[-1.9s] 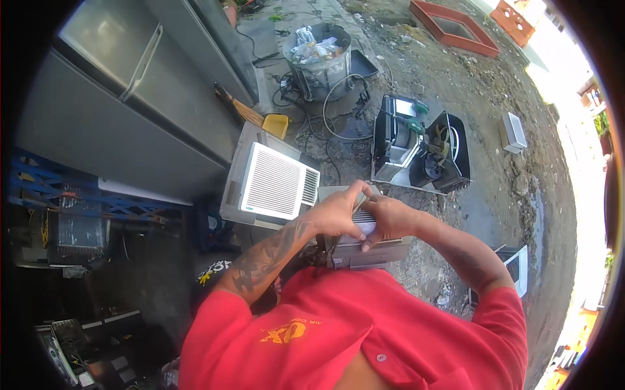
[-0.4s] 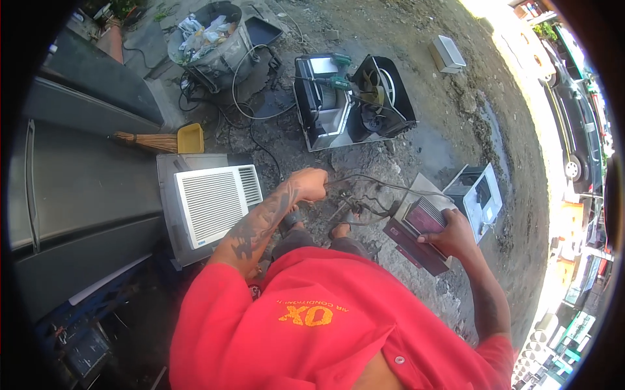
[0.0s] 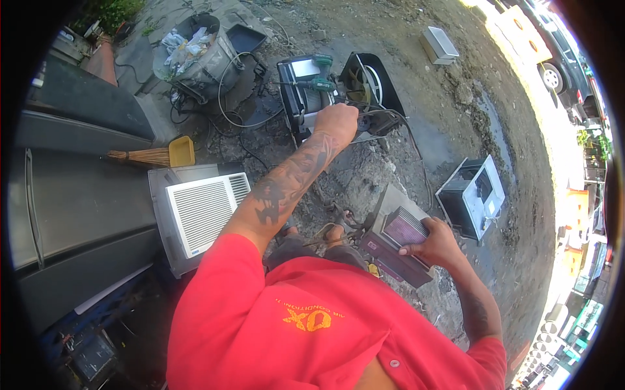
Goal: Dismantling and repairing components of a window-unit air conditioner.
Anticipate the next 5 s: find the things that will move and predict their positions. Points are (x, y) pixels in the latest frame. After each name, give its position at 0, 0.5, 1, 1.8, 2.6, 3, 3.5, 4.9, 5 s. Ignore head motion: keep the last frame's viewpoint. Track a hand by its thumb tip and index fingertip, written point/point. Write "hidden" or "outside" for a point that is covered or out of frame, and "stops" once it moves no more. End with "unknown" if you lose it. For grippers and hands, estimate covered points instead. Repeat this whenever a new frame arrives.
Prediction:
grey metal control box with finned heat sink: (398, 237) (429, 253) (427, 256) (440, 255) (443, 247) (441, 244) (429, 220) (345, 146) (345, 148)
bundle of grey cables with connectors: (381, 117) (346, 161) (451, 136) (455, 159) (391, 199) (388, 188) (392, 130) (336, 82) (338, 81)
left hand: (347, 123)/(347, 120) (317, 155)/(318, 153) (429, 130)/(433, 127) (438, 165)/(435, 163) (390, 214)/(381, 232) (377, 164)/(400, 177) (404, 120)/(409, 123) (340, 71)/(344, 78) (342, 72)/(346, 78)
right hand: (402, 255)/(422, 228) (426, 276)/(445, 251) (428, 278)/(443, 256) (436, 271)/(452, 257) (448, 244)/(452, 243) (448, 238)/(450, 241) (437, 212)/(434, 215) (358, 141)/(354, 151) (357, 143)/(353, 153)

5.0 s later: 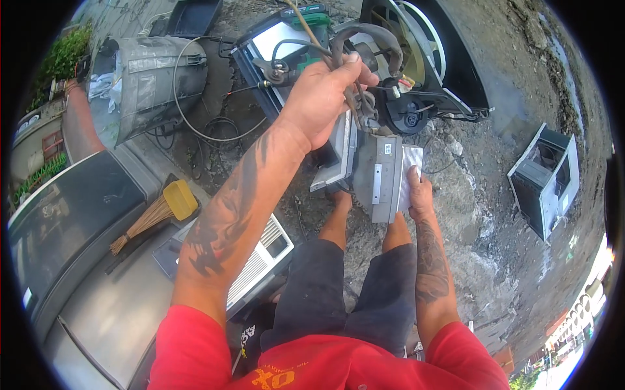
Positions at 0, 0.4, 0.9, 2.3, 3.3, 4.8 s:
grey metal control box with finned heat sink: (387, 177) (385, 159) (379, 144) (364, 131) stops
bundle of grey cables with connectors: (352, 63) (377, 48) (372, 40) (321, 70) (402, 72) (402, 72)
left hand: (353, 59)/(368, 74) (385, 41)/(395, 60) (379, 38)/(387, 53) (329, 55)/(341, 62) (301, 170)/(282, 171) (361, 325)/(361, 328)
right hand: (408, 167)/(402, 170) (410, 157)/(400, 160) (402, 142)/(392, 148) (372, 130)/(373, 139) (421, 194)/(419, 200) (496, 259)/(496, 255)

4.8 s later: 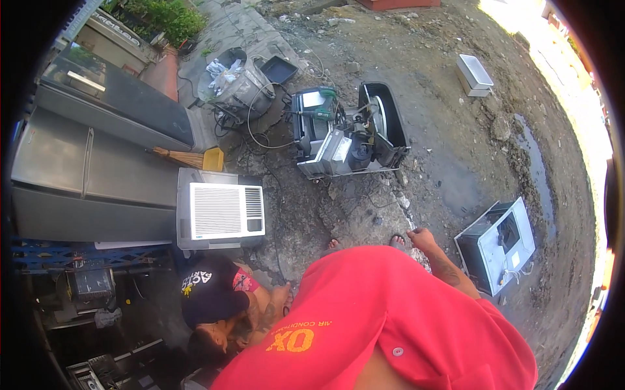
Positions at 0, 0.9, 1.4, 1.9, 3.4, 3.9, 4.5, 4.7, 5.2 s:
left hand: (290, 283)/(290, 291) (334, 295)/(329, 293) (354, 238)/(343, 245) (396, 166)/(388, 173) (450, 158)/(451, 163) (422, 178)/(423, 183) (401, 157)/(403, 163) (384, 152)/(385, 157) (376, 159)/(376, 159)
right hand: (407, 231)/(411, 237) (441, 230)/(441, 236) (469, 255)/(467, 262) (492, 173)/(491, 179) (406, 111)/(405, 110) (358, 116)/(357, 112) (361, 116)/(363, 112) (363, 119)/(363, 115) (365, 121)/(367, 118)

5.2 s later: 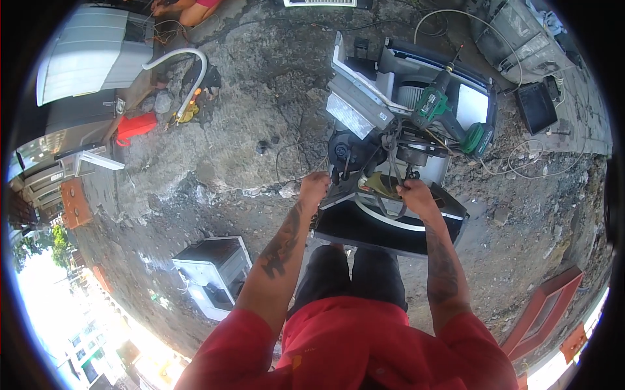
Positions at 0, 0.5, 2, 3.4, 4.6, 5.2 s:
bundle of grey cables with connectors: (393, 160) (387, 155) (383, 155) (379, 155) (385, 148) (385, 148)
left hand: (328, 175)/(331, 177) (346, 175)/(350, 176) (315, 175)/(315, 174) (341, 177)/(338, 165) (340, 163)/(340, 146) (337, 163)/(339, 147)
right hand: (398, 187)/(403, 193) (393, 184)/(399, 187) (377, 177)/(382, 176) (396, 170)/(400, 184) stops

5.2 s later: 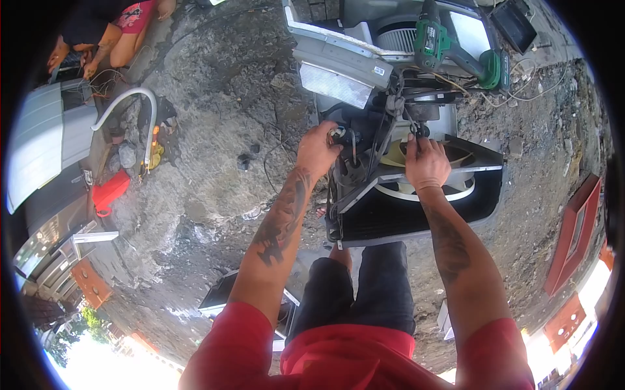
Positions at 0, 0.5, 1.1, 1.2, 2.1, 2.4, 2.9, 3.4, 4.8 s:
bundle of grey cables with connectors: (394, 111) (392, 112) (391, 113) (391, 113) (387, 114) (387, 113) (385, 113) (385, 114) (379, 113)
left hand: (339, 149)/(335, 129) (337, 148)/(336, 129) (339, 147)/(336, 126) (340, 148)/(336, 126) (333, 130)/(332, 127) (335, 133)/(334, 131) (333, 133)/(332, 128) (329, 134)/(326, 127) (327, 133)/(325, 130)

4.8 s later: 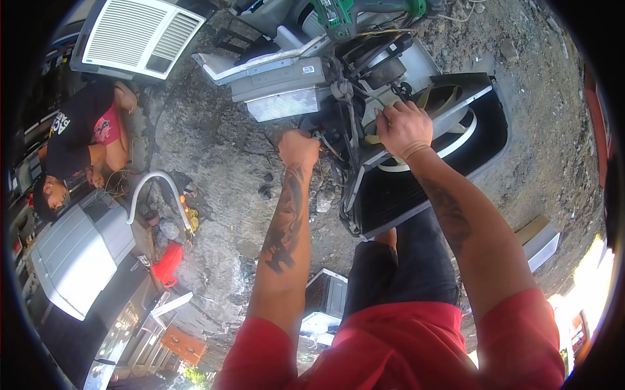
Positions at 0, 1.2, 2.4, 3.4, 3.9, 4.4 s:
left hand: (312, 141)/(310, 139) (323, 138)/(316, 127) (320, 144)/(319, 131) (314, 138)/(308, 133) (318, 144)/(320, 139) (317, 145)/(319, 141)

